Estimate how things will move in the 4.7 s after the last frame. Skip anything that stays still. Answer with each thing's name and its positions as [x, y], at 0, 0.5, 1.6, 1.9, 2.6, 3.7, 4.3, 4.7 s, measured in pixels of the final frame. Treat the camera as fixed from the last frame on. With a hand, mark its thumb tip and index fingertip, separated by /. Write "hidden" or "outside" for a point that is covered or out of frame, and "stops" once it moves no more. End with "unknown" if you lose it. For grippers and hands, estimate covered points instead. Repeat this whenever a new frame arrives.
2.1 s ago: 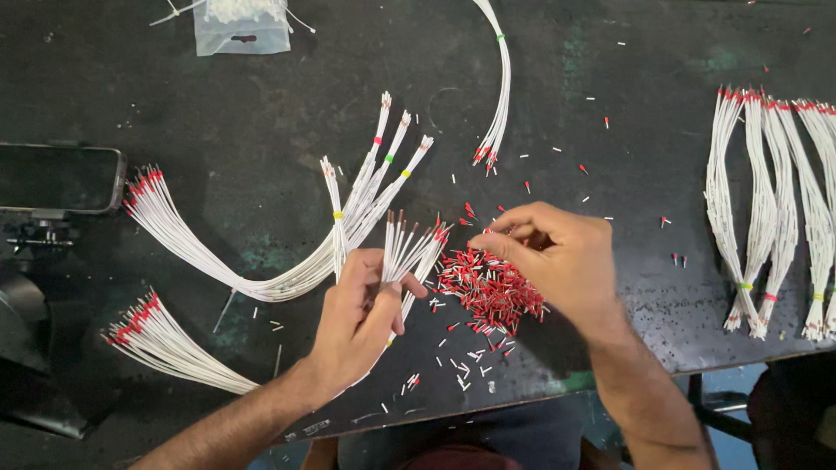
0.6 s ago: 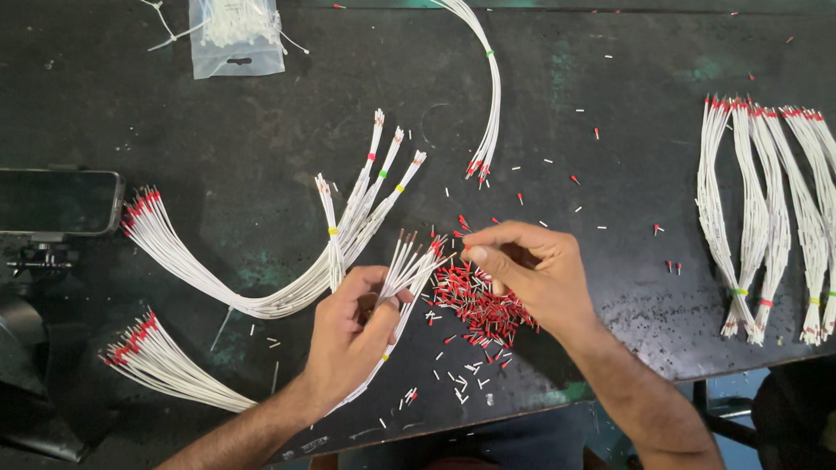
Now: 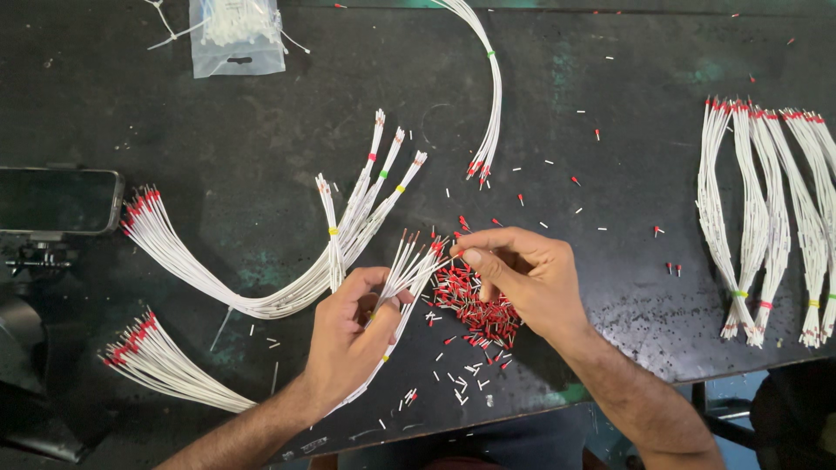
right hand: [474, 256]/[463, 244] [450, 285]/[453, 263] [485, 250]/[484, 221] [474, 252]/[465, 239] [485, 259]/[477, 248] [460, 275]/[493, 254] [472, 289]/[470, 275] [475, 284]/[467, 271]

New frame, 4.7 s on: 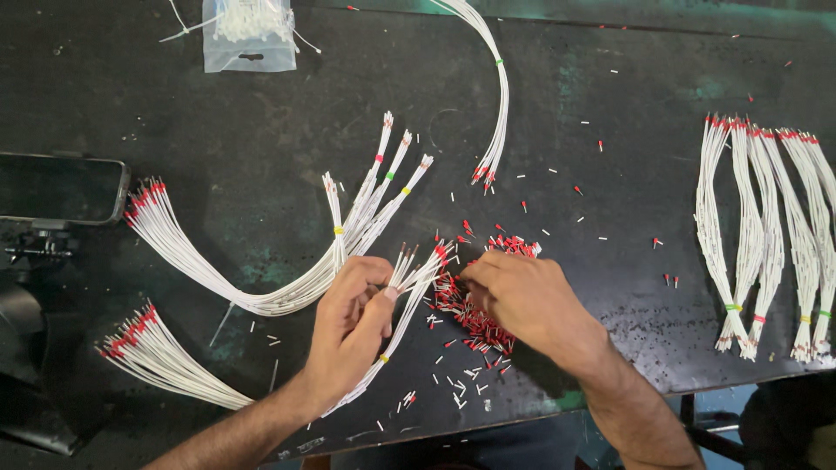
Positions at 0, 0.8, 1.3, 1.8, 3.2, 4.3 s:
left hand: [391, 294]/[394, 289] [383, 295]/[384, 281] [387, 299]/[388, 279] [418, 311]/[393, 284] [405, 296]/[400, 289] [402, 294]/[395, 287]
right hand: [475, 289]/[467, 275] [468, 305]/[473, 296] [460, 306]/[470, 293] [430, 319]/[430, 305] [480, 259]/[480, 250] [464, 272]/[461, 263]

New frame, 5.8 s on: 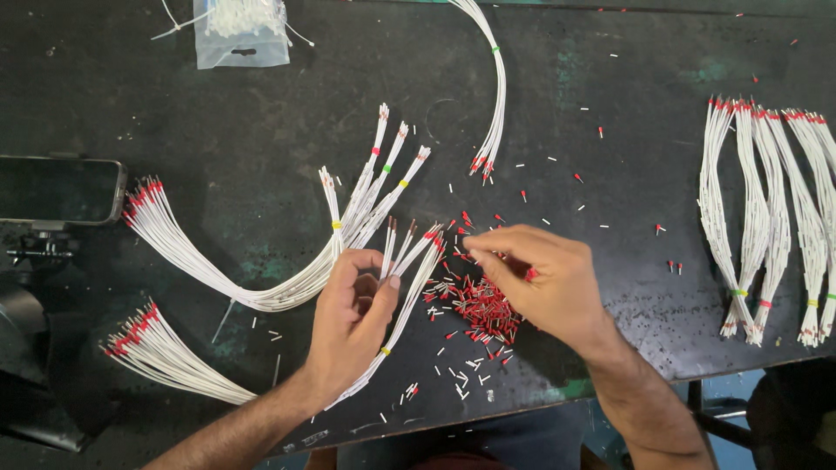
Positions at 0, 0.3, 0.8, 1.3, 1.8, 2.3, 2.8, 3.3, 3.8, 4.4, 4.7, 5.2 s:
white wire bundle with yellow tape: [387, 278] [394, 283] [401, 284] [404, 285] [398, 282] [398, 284] [389, 286] [397, 282] [401, 285] [403, 283] [391, 277] [398, 275]
left hand: [395, 285]/[386, 270] [405, 290]/[397, 277] [408, 293]/[403, 282] [412, 294]/[409, 285] [408, 291]/[402, 280] [400, 296]/[402, 284] [386, 298]/[387, 292] [406, 293]/[399, 284] [410, 293]/[403, 286] [411, 293]/[403, 288] [399, 287]/[390, 270] [395, 284]/[392, 274]
right hand: [482, 257]/[473, 240] [503, 234]/[496, 205] [489, 247]/[485, 234] [478, 254]/[473, 241] [481, 250]/[483, 221] [466, 246]/[454, 222] [468, 239]/[478, 238] [474, 244]/[470, 229] [482, 245]/[472, 239] [474, 260]/[466, 251] [484, 249]/[501, 240] [469, 237]/[470, 228]

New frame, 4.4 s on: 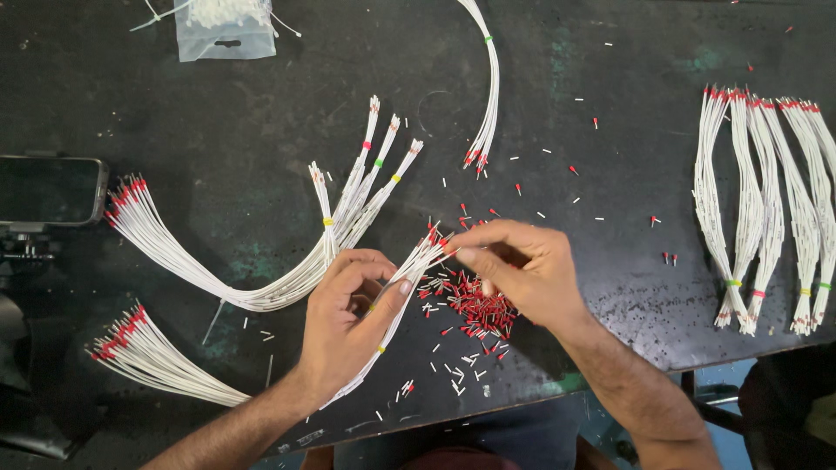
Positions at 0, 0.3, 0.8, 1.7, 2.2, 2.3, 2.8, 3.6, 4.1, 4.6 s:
left hand: [406, 290]/[398, 284] [393, 284]/[384, 266] [389, 281]/[386, 270] [400, 290]/[397, 271] [407, 296]/[410, 280] [409, 299]/[412, 282] [410, 298]/[413, 281] [395, 297]/[392, 281] [400, 296]/[395, 281] [401, 297]/[400, 287]
right hand: [469, 255]/[460, 246] [479, 244]/[496, 234] [463, 231]/[464, 223] [483, 226]/[484, 211] [486, 234]/[477, 227] [486, 238]/[475, 230] [477, 249]/[467, 242] [478, 218]/[477, 204] [479, 223]/[475, 218] [487, 222]/[493, 214]

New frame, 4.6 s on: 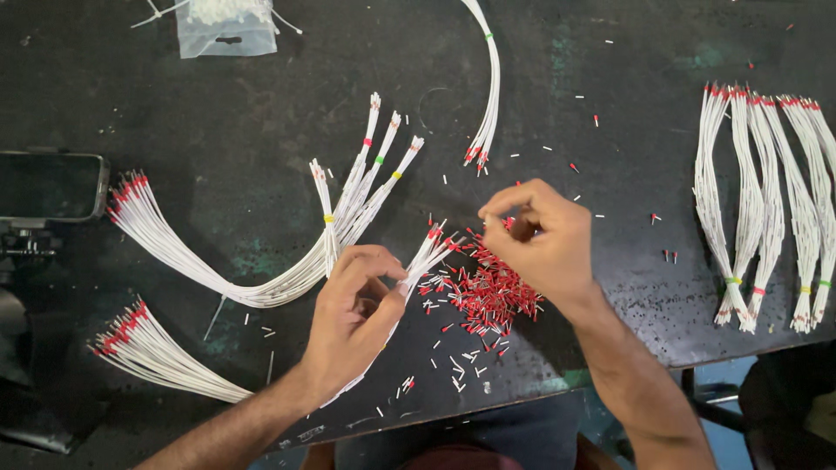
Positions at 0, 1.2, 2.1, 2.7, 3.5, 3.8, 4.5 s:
right hand: [488, 219]/[494, 211] [481, 247]/[478, 241] [476, 254]/[479, 218] [472, 236]/[473, 229] [477, 245]/[472, 228] [481, 238]/[474, 223] [478, 251]/[471, 241]

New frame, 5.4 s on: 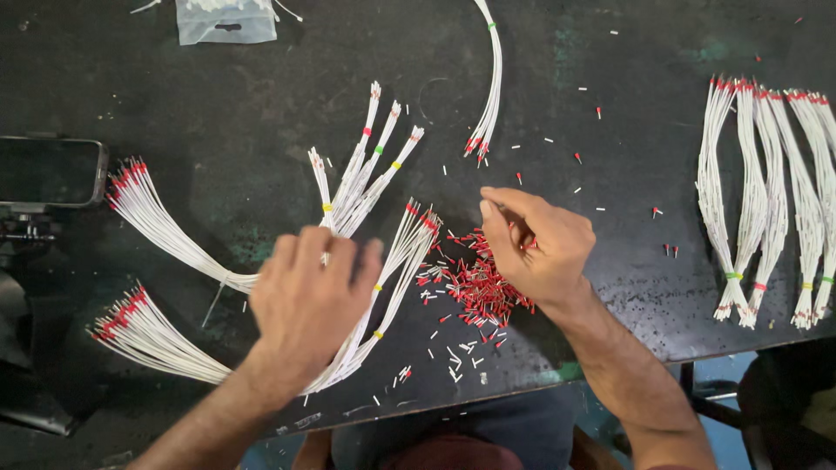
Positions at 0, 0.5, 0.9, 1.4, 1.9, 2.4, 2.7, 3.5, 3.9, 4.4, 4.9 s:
white wire bundle with yellow tape: [328, 221] [342, 255] [410, 291] [399, 310] [382, 317] [358, 307] [356, 319] [370, 301] [346, 322] [370, 321] [373, 313]
left hand: [372, 246]/[344, 258] [340, 242]/[313, 263] [371, 295]/[353, 288] [347, 246]/[369, 236] [343, 249]/[369, 255] [378, 238]/[396, 233] [400, 245]/[415, 240] [418, 246]/[441, 230] [405, 236]/[429, 232] [413, 255]/[431, 246] [412, 256]/[426, 244]
right hand: [488, 204]/[492, 192] [466, 203]/[470, 196] [393, 282]/[386, 255] [349, 277]/[339, 278] [349, 325]/[375, 324] [384, 316]/[395, 300] [378, 316]/[372, 314] [452, 245]/[430, 262] [422, 294]/[408, 291] [428, 299]/[416, 303] [426, 294]/[416, 290]

